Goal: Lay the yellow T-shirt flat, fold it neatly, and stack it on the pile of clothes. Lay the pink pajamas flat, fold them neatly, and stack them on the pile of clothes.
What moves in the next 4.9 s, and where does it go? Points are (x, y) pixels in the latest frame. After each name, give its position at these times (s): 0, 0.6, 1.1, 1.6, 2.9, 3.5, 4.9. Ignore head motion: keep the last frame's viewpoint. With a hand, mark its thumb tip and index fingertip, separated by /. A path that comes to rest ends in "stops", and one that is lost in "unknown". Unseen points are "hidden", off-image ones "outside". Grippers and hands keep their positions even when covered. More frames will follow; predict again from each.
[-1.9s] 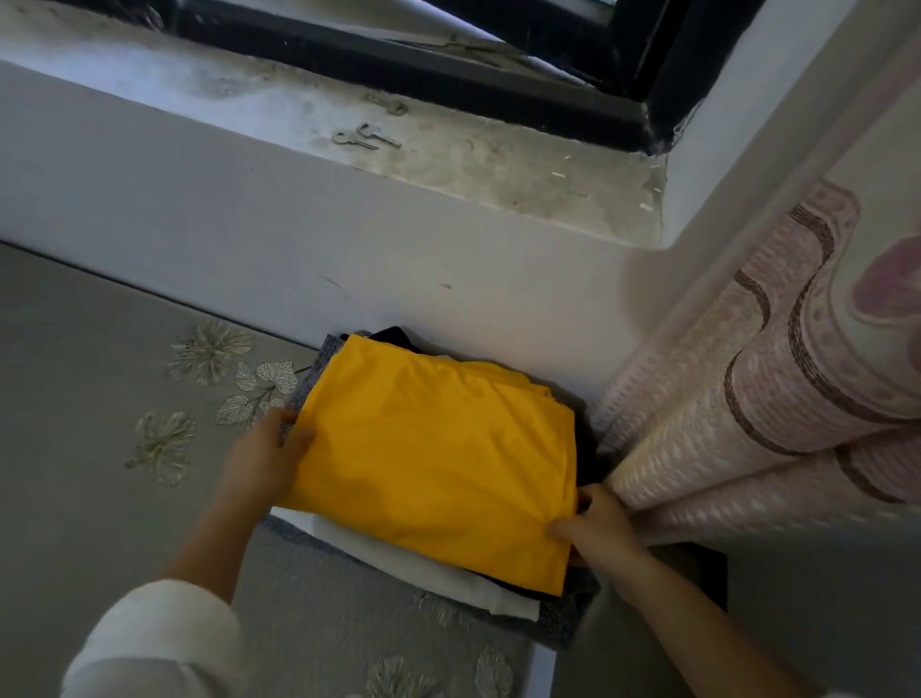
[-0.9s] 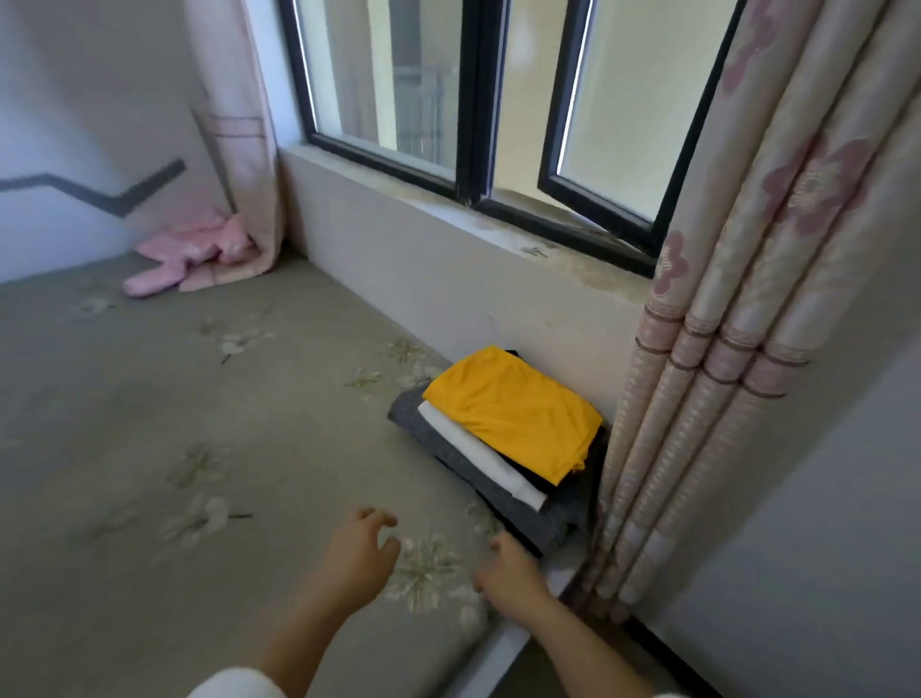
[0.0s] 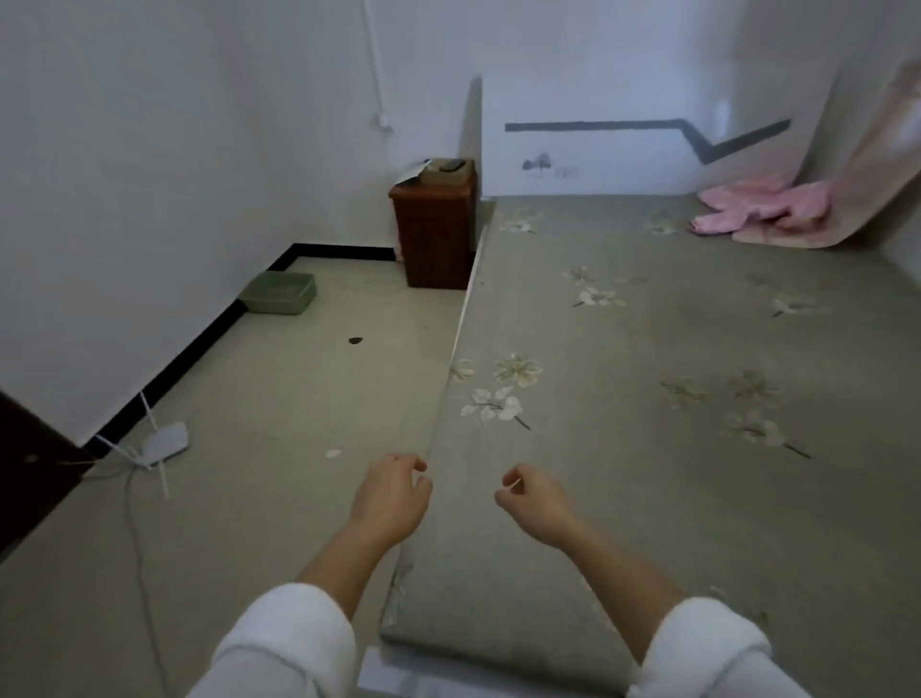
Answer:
pink hooded pajama top: (763, 204) (763, 204) (763, 204) (763, 204) (763, 204) (763, 204) (676, 212)
left hand: (424, 473)/(421, 463) (267, 361)/(271, 355) (293, 271)/(301, 269) (369, 203)/(378, 204) (562, 185)/(568, 188) (621, 224)/(631, 220) (620, 223)/(631, 224)
right hand: (496, 491)/(503, 485) (322, 365)/(338, 357) (337, 290)/(350, 291) (402, 230)/(419, 231) (573, 201)/(585, 209) (611, 233)/(626, 236) (610, 231)/(610, 235)

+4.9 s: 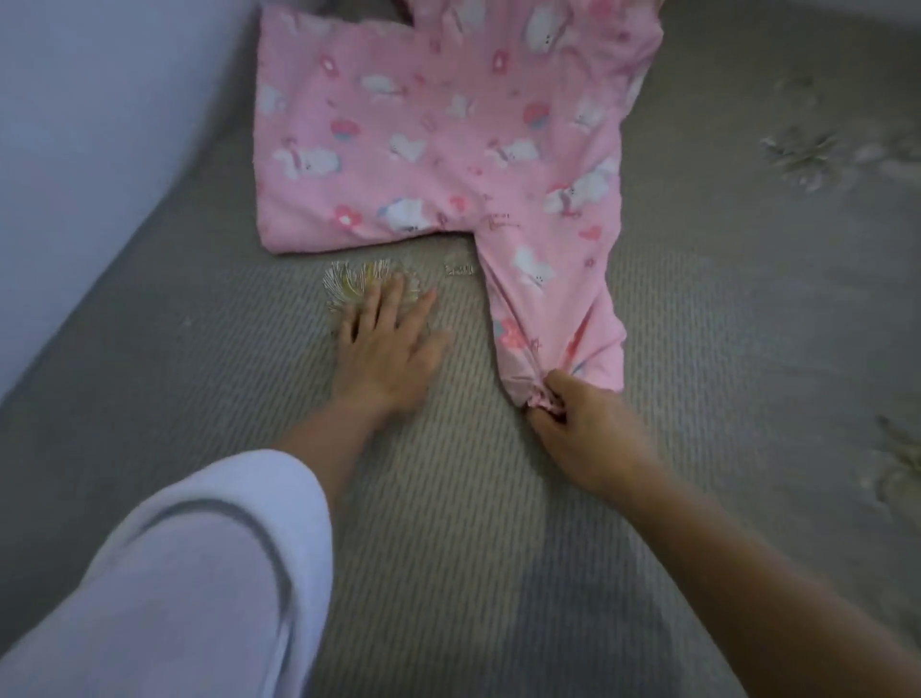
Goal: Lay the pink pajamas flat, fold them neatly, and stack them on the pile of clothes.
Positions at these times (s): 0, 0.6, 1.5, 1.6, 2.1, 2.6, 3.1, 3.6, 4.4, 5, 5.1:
pink hooded pajama top: (460, 130) (403, 421) (399, 663) (433, 628) outside outside outside outside outside outside outside
left hand: (439, 324)/(429, 284) outside outside outside unknown
right hand: (524, 399)/(548, 406) outside outside unknown

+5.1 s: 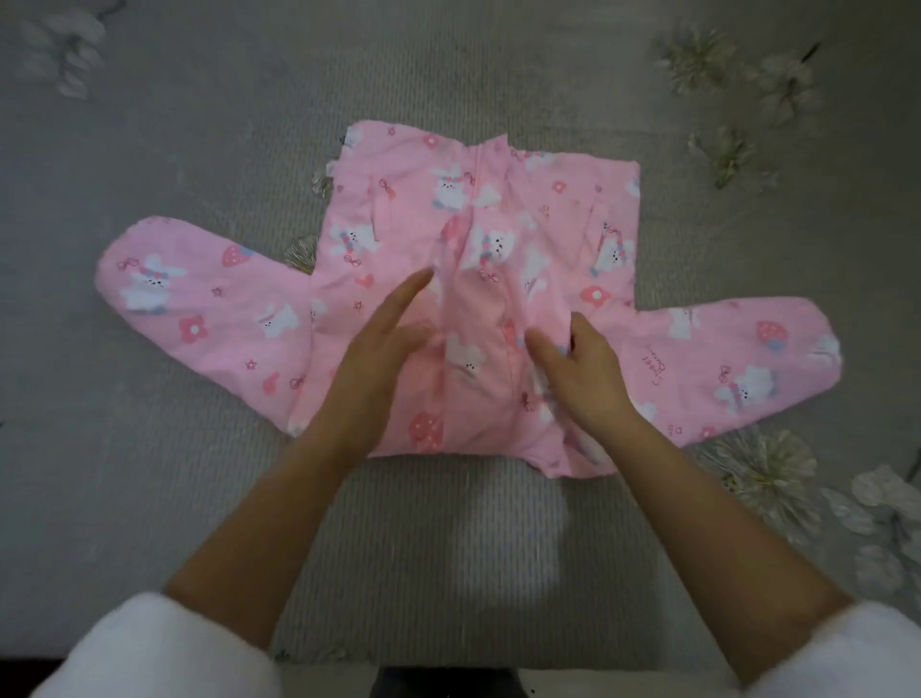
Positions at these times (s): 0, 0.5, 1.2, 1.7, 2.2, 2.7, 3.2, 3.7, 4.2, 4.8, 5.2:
pink hooded pajama top: (468, 309) (465, 302) (466, 290) (457, 290) (454, 299) (452, 296) (468, 301) (466, 298) (469, 311) (481, 390) (470, 372)
left hand: (433, 324)/(435, 260) (503, 373)/(513, 273) (506, 369)/(512, 267) (486, 309)/(485, 231) (268, 328)/(198, 300) (211, 269)/(204, 266) (450, 302)/(447, 256) (376, 488)/(431, 390) (391, 418)/(436, 407) (419, 372)/(444, 303) (487, 394)/(490, 337)
right hand: (527, 326)/(541, 342) (711, 405)/(729, 411) (557, 223)/(573, 200) (491, 257)/(523, 226) (449, 290)/(506, 243) (449, 291)/(505, 242) (452, 296)/(501, 244) (521, 501)/(504, 393) (556, 415)/(537, 403) (578, 368)/(573, 354) (553, 356)/(578, 301)

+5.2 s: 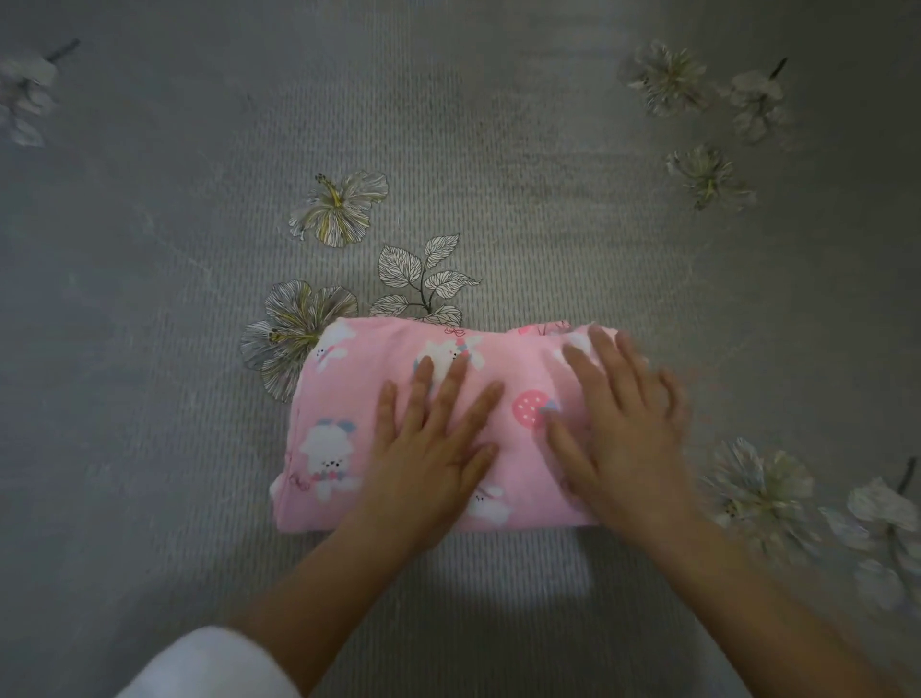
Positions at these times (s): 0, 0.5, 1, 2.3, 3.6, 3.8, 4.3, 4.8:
pink hooded pajama top: (468, 427) (477, 433) (480, 443) outside outside outside outside outside
left hand: (487, 447)/(486, 385) (483, 428)/(482, 382) (371, 427)/(290, 395) outside outside outside outside outside
right hand: (553, 411)/(574, 349) (546, 392)/(532, 359) (576, 419)/(635, 417) unknown

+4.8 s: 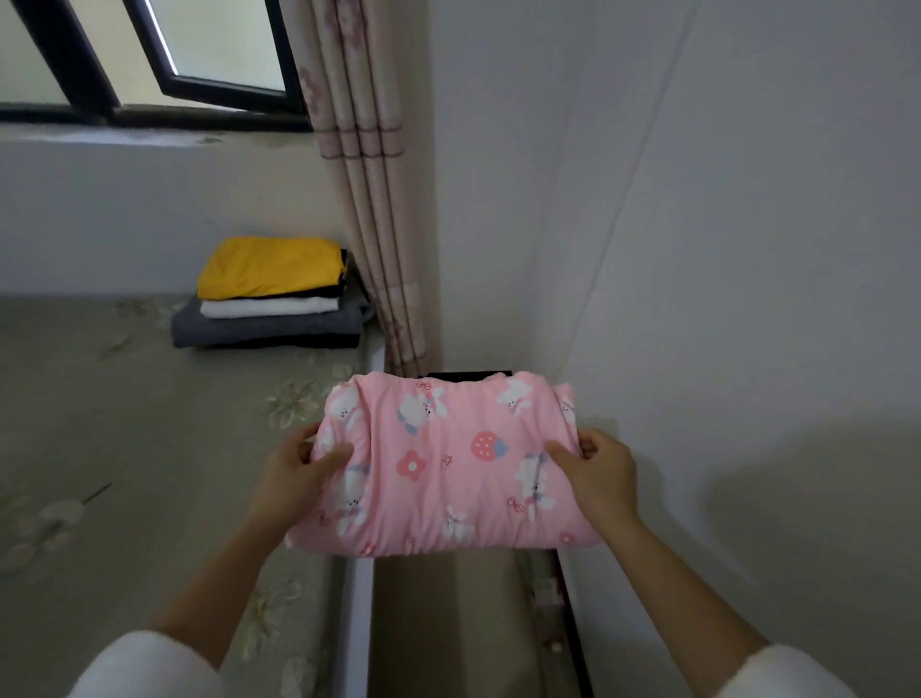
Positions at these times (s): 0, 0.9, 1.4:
pink hooded pajama top: (449, 465) (344, 252) (261, 216)
left hand: (350, 449)/(341, 429) (283, 247)/(275, 255) (195, 199)/(185, 198)
right hand: (548, 447)/(568, 463) (392, 229)/(398, 235) (312, 209)/(321, 212)

